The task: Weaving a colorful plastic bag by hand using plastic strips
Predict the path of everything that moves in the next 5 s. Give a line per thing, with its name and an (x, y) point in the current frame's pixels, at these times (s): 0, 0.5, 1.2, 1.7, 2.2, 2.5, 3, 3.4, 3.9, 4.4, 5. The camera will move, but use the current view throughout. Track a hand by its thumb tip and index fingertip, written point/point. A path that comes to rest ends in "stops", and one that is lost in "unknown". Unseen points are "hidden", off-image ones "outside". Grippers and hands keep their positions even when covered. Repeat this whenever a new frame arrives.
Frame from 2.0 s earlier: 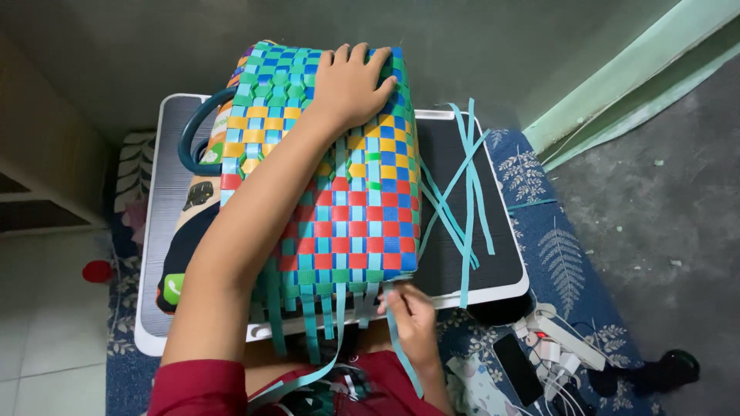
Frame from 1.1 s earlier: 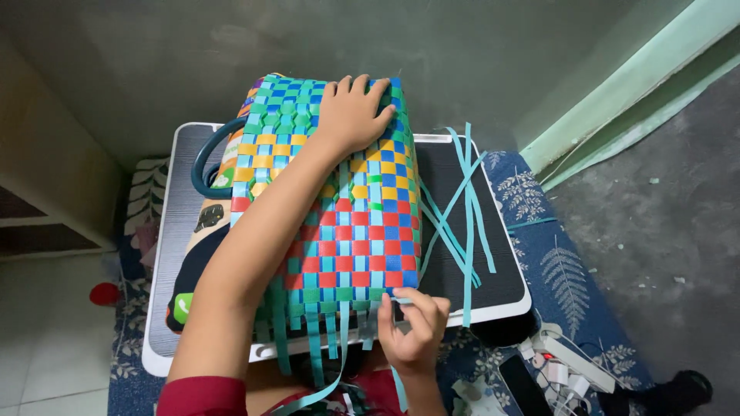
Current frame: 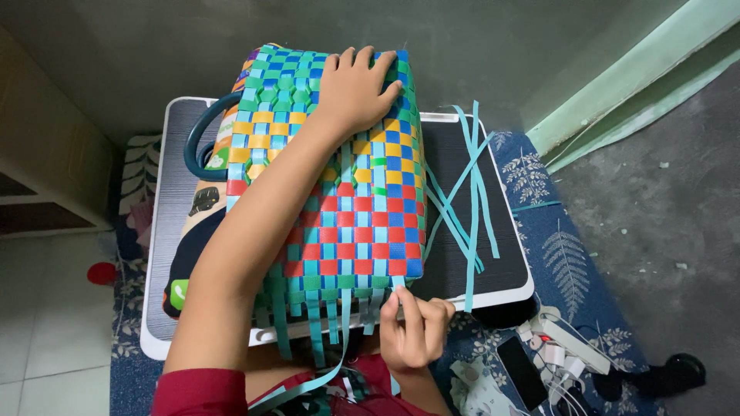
light blue plastic weaving strip: (397, 295) (399, 296) (398, 292) (396, 282) (395, 254) (393, 254) (401, 230) (403, 229) (394, 255) stops
right hand: (395, 296)/(400, 288) (391, 291)/(411, 283) (393, 294)/(396, 286) (385, 310)/(399, 277) (390, 252)/(389, 233) (387, 255)/(396, 253) (404, 229)/(424, 221) (388, 242)/(410, 223) (403, 260)/(398, 254) (405, 251)/(391, 250) (396, 250)/(402, 246)

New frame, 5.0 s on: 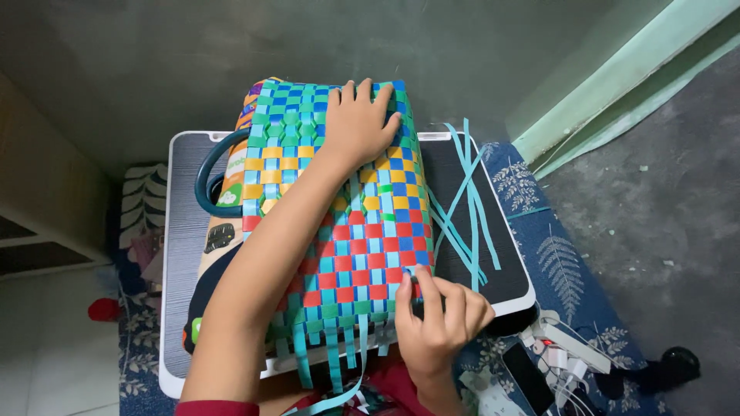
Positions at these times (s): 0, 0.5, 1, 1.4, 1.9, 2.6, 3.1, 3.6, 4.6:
light blue plastic weaving strip: (410, 274) (411, 272) (407, 274) (404, 274) (411, 278) (406, 243) (408, 229) (410, 231) (405, 244)
right hand: (411, 273)/(417, 270) (418, 275)/(413, 280) (413, 276)/(407, 277) (410, 279)/(402, 277) (403, 295)/(422, 275) (401, 263)/(399, 236) (404, 209)/(410, 209) (389, 246)/(424, 218) (411, 247)/(407, 244)

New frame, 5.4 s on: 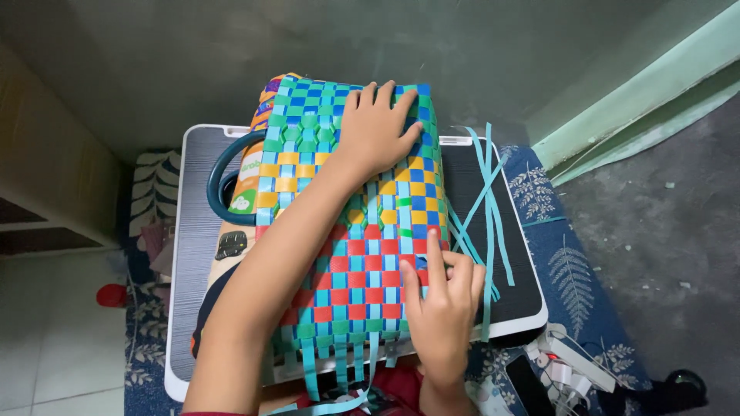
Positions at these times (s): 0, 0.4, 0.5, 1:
right hand: (407, 261)/(431, 233) (427, 261)/(427, 259) (424, 260)/(424, 257) (422, 260)/(427, 244)

